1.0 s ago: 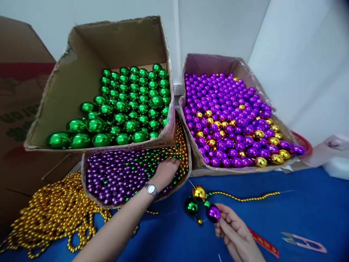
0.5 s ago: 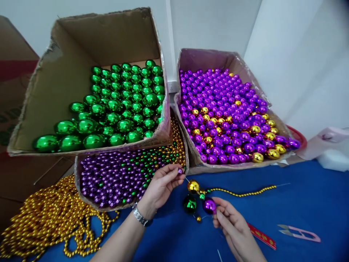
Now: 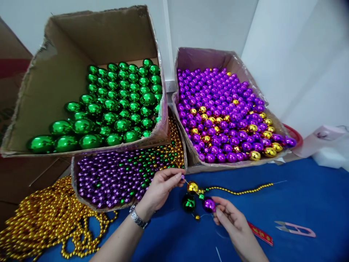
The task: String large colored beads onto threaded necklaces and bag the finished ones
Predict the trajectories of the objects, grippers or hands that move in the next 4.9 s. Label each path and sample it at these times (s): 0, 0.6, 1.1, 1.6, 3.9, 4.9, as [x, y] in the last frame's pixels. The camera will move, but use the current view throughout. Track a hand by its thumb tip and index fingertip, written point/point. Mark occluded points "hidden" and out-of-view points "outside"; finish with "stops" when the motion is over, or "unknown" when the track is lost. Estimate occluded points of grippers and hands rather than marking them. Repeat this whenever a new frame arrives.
beaded necklace strand: [189, 204] [228, 192] [195, 202] [186, 194] [197, 195] [197, 195]
long beading needle: [187, 182] [221, 193] [263, 184] outside [198, 193] [204, 201]
small purple bead: [183, 177] hidden hidden hidden [191, 222] [191, 222]
large green bead: hidden hidden hidden hidden [174, 176] [178, 193]
left hand: [182, 176]/[186, 172] [221, 188]/[221, 189] [251, 239]/[252, 216] [198, 233]/[202, 225] [169, 172]/[173, 161] [179, 205]/[184, 178]
right hand: [217, 208]/[212, 200] [226, 208]/[217, 199] [261, 198]/[248, 195] outside [216, 223]/[209, 213] [227, 212]/[215, 203]

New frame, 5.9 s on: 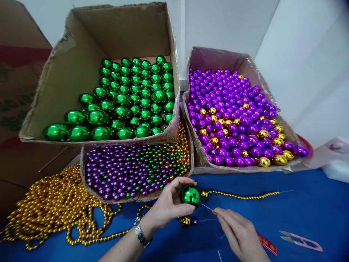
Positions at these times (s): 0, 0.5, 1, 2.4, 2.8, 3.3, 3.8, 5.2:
beaded necklace strand: [204, 194] [204, 194] [204, 194] [222, 193] [191, 196] [190, 196] [189, 194] [198, 197]
long beading needle: [207, 207] [193, 186] [196, 184] [220, 195] [247, 186] outside outside [283, 188]
large green bead: [190, 196] [204, 199] [210, 199] [218, 210] [227, 206] [216, 221] [225, 231] [204, 225]
small gold bead: hidden hidden hidden [218, 209] [233, 215] [221, 220] [232, 226] hidden
left hand: [195, 212]/[193, 184] [185, 182]/[188, 171] [184, 162]/[186, 163] [218, 195]/[218, 196] [233, 212]/[232, 189] [220, 232]/[221, 219] [210, 240]/[217, 217] [249, 206]/[249, 212]
right hand: [222, 220]/[213, 212] [220, 219]/[212, 213] [223, 217]/[215, 210] [228, 211]/[220, 199] [243, 206]/[233, 202] [327, 191]/[314, 185] [338, 189]/[321, 182] [275, 206]/[260, 198]

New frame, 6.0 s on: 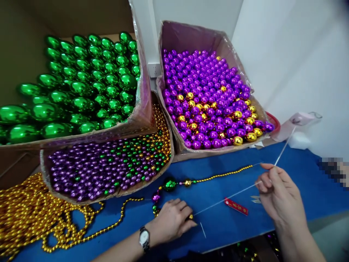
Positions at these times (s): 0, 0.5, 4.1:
long beading needle: [285, 146] [289, 152] [216, 166]
small gold bead: [191, 216] hidden [160, 209]
left hand: [194, 224]/[190, 218] [176, 221]/[176, 221] [221, 230]/[219, 228]
right hand: [271, 169]/[263, 167] [277, 172]/[267, 168] [215, 182]/[211, 178]

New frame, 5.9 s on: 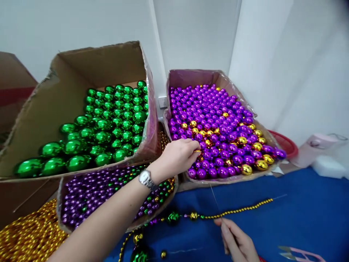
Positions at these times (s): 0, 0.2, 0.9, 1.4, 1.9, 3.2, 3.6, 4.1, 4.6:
long beading needle: [215, 200] [218, 203] [224, 207] [221, 206] [201, 218] [190, 221] [188, 222] [187, 226] [192, 232]
large purple bead: hidden hidden hidden hidden [181, 196] [162, 204] [164, 208] [164, 210] [172, 220]
left hand: [199, 152]/[199, 152] [195, 150]/[196, 151] [191, 153]/[195, 153] [198, 155]/[204, 151] [175, 191]/[180, 187] [160, 198]/[166, 193] [162, 201]/[167, 195] [163, 205]/[168, 199] [174, 223]/[176, 208]
right hand: [222, 226]/[214, 223] [226, 225]/[217, 222] [229, 238]/[222, 232] [228, 240]/[221, 231] [214, 246]/[206, 239] [208, 252]/[200, 244] [208, 253]/[198, 244] [209, 254]/[199, 246] [205, 252]/[197, 248]

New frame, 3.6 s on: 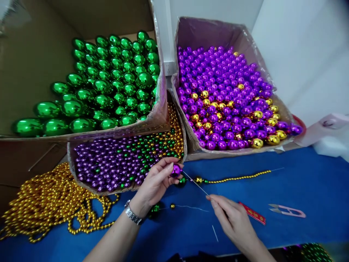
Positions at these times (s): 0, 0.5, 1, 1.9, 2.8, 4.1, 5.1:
long beading needle: [196, 183] [195, 186] [199, 191] [198, 194] [191, 177] [198, 167] [201, 164]
large purple bead: [176, 171] [176, 172] [184, 180] [186, 184] [204, 189] [209, 181] [213, 181]
left hand: [174, 165]/[178, 161] [175, 168]/[179, 164] [187, 183]/[187, 172] [190, 186]/[190, 175] [175, 157]/[179, 159] [196, 148]/[199, 144] [210, 128]/[211, 123]
right hand: [214, 205]/[205, 199] [215, 206]/[206, 200] [211, 205]/[203, 202] [210, 205]/[202, 203] [214, 201]/[206, 199] [218, 194]/[210, 194] [219, 193]/[214, 197]

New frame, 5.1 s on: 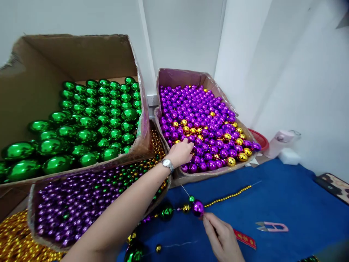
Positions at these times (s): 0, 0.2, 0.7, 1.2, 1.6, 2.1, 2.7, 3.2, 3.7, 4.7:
long beading needle: [185, 191] [185, 192] [187, 191] [181, 195] [172, 201] [181, 212] [181, 217] [180, 218] [180, 219] [175, 214]
large purple bead: [197, 208] [196, 209] [198, 210] [193, 212] [187, 217] [185, 217] [186, 221] [186, 222] [185, 224] [187, 227]
small green bead: [191, 199] [190, 200] [192, 199] [187, 203] [180, 210] [178, 209] [178, 214] [178, 216] [177, 216] [180, 219]
large gold bead: hidden hidden hidden [163, 184] [158, 190] [166, 202] [164, 208] [163, 209] [162, 208] [160, 205]
left hand: [191, 153]/[192, 148] [192, 154]/[194, 150] [193, 151]/[196, 147] [161, 182]/[166, 173] [154, 187]/[161, 181] [166, 203]/[169, 191] [163, 210]/[168, 196] [163, 212]/[166, 196] [161, 210]/[164, 198] [161, 210]/[161, 196]
right hand: [204, 222]/[200, 227] [204, 221]/[200, 227] [206, 221]/[200, 226] [203, 230]/[195, 222] [199, 234]/[191, 229] [196, 231]/[189, 227] [196, 234]/[189, 232] [195, 235]/[188, 233] [195, 236]/[189, 234] [195, 235]/[193, 220]

